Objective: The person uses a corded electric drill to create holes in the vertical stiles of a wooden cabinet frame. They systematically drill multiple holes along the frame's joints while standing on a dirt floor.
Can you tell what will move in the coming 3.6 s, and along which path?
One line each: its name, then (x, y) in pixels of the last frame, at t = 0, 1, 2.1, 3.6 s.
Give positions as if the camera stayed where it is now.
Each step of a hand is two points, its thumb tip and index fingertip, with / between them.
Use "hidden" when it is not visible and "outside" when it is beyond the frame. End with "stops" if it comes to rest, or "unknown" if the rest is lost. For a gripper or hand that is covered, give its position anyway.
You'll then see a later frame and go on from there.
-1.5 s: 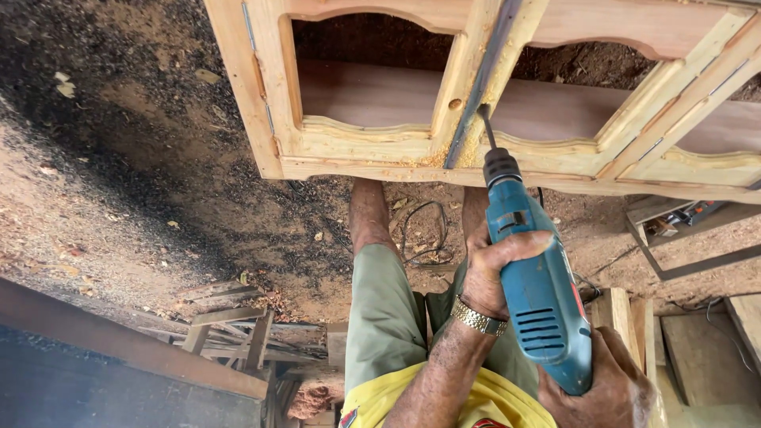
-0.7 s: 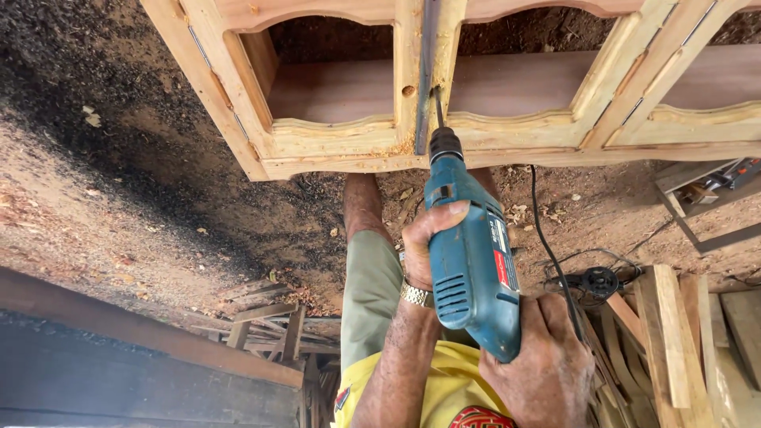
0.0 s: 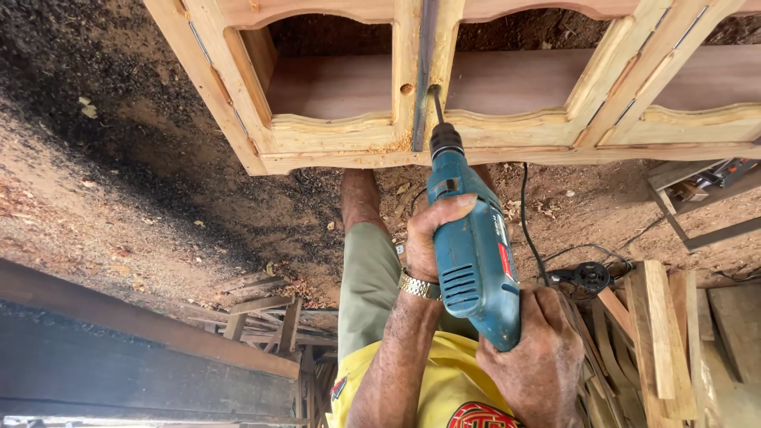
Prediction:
teal corded electric drill: (471, 241) (468, 240) (466, 233) (538, 326)
left hand: (463, 199)/(481, 199) (456, 192)/(478, 195) (455, 187)/(470, 186) (484, 335)/(492, 290)
right hand: (489, 325)/(510, 303) (488, 323)/(509, 309) (479, 309)/(501, 300) (595, 388)/(600, 379)

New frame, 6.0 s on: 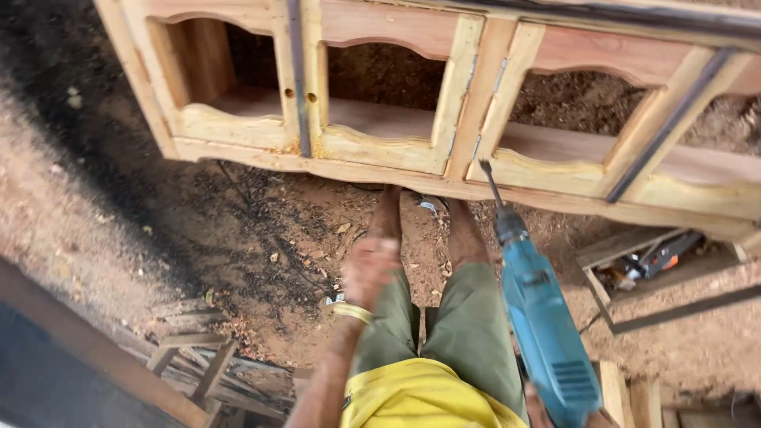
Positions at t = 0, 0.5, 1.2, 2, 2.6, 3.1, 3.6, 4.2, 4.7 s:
teal corded electric drill: (541, 323) (505, 353) (686, 325) (705, 303) (705, 302) (704, 305) (702, 308) stops
left hand: (387, 254)/(380, 240) (510, 314)/(513, 310) (726, 306)/(692, 285) (747, 282)/(706, 260) (747, 281)/(703, 252) (746, 281)/(701, 251) (744, 286)/(702, 256) stops
right hand: (530, 387)/(551, 369) (503, 421)/(530, 397) (670, 391)/(700, 382) (690, 371)/(716, 359) (691, 369)/(716, 356) (688, 369)/(714, 359) (682, 371)/(708, 362) stops

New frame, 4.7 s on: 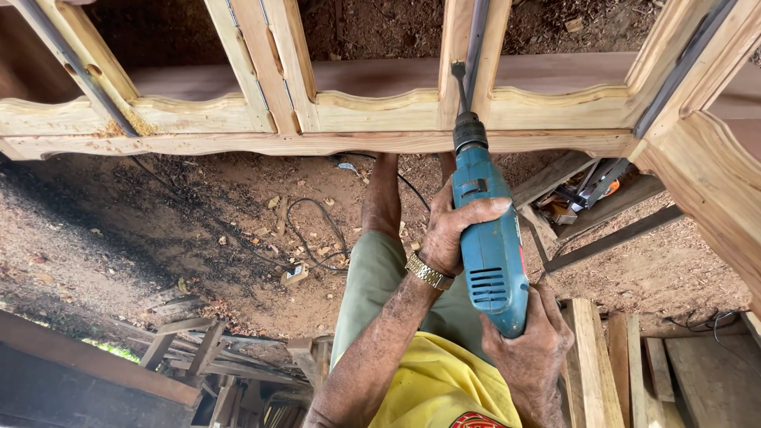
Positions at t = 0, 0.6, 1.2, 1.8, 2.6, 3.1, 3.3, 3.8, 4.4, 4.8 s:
left hand: (498, 204)/(491, 178) (498, 204)/(492, 176) (499, 206)/(495, 179) (495, 205)/(490, 177) (497, 206)/(489, 179) (497, 205)/(490, 180) (495, 207)/(489, 181) (497, 205)/(491, 180) (501, 203)/(493, 177) (520, 196)/(490, 179)
right hand: (488, 312)/(513, 292) (488, 312)/(515, 289) (487, 309)/(514, 289) (486, 306)/(510, 288) (486, 305)/(513, 287) (484, 305)/(511, 292) (484, 304)/(512, 291) (486, 304)/(511, 293) (488, 302)/(515, 294) (481, 298)/(502, 289)

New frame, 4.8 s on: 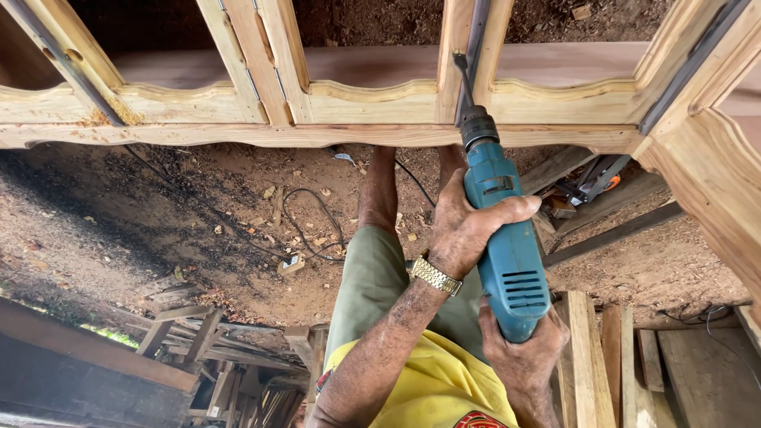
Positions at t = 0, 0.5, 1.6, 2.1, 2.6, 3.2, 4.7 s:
teal corded electric drill: (505, 235) (479, 251) (505, 214) (500, 221) (521, 220) (506, 243) (505, 237)
left hand: (530, 204)/(498, 181) (462, 223)/(484, 205) (517, 162)/(516, 166) (513, 160)/(512, 159) (540, 167)/(523, 159) (519, 206)/(515, 184) (515, 205)/(511, 183)
right hand: (485, 303)/(507, 294) (488, 331)/(519, 303) (481, 299)/(515, 291) (491, 309)/(533, 305) (509, 303)/(539, 298) (506, 334)/(548, 297) (505, 323)/(537, 296)

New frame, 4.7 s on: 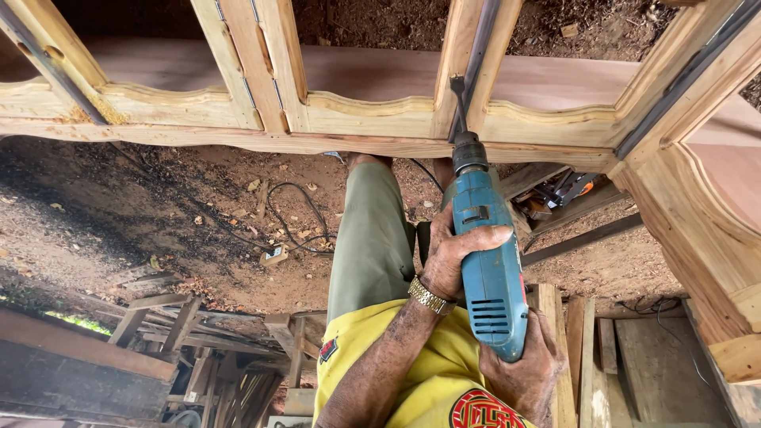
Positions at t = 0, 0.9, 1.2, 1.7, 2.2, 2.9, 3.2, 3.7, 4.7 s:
teal corded electric drill: (489, 256) (490, 245) (492, 251) (495, 254) (488, 247) (479, 230) (486, 223) (502, 222) (500, 209)
left hand: (501, 233)/(497, 207) (500, 209)/(497, 195) (507, 225)/(497, 201) (506, 227)/(498, 201) (499, 212)/(498, 194) (498, 185)/(497, 184) (502, 181)/(499, 183) (516, 175)/(512, 174) (505, 159)/(511, 166)
right hand: (486, 333)/(516, 309) (480, 326)/(510, 316) (483, 330)/(512, 320) (485, 333)/(513, 316) (481, 335)/(516, 317) (456, 316)/(501, 297) (465, 314)/(507, 278) (484, 303)/(525, 297) (490, 295)/(533, 287)

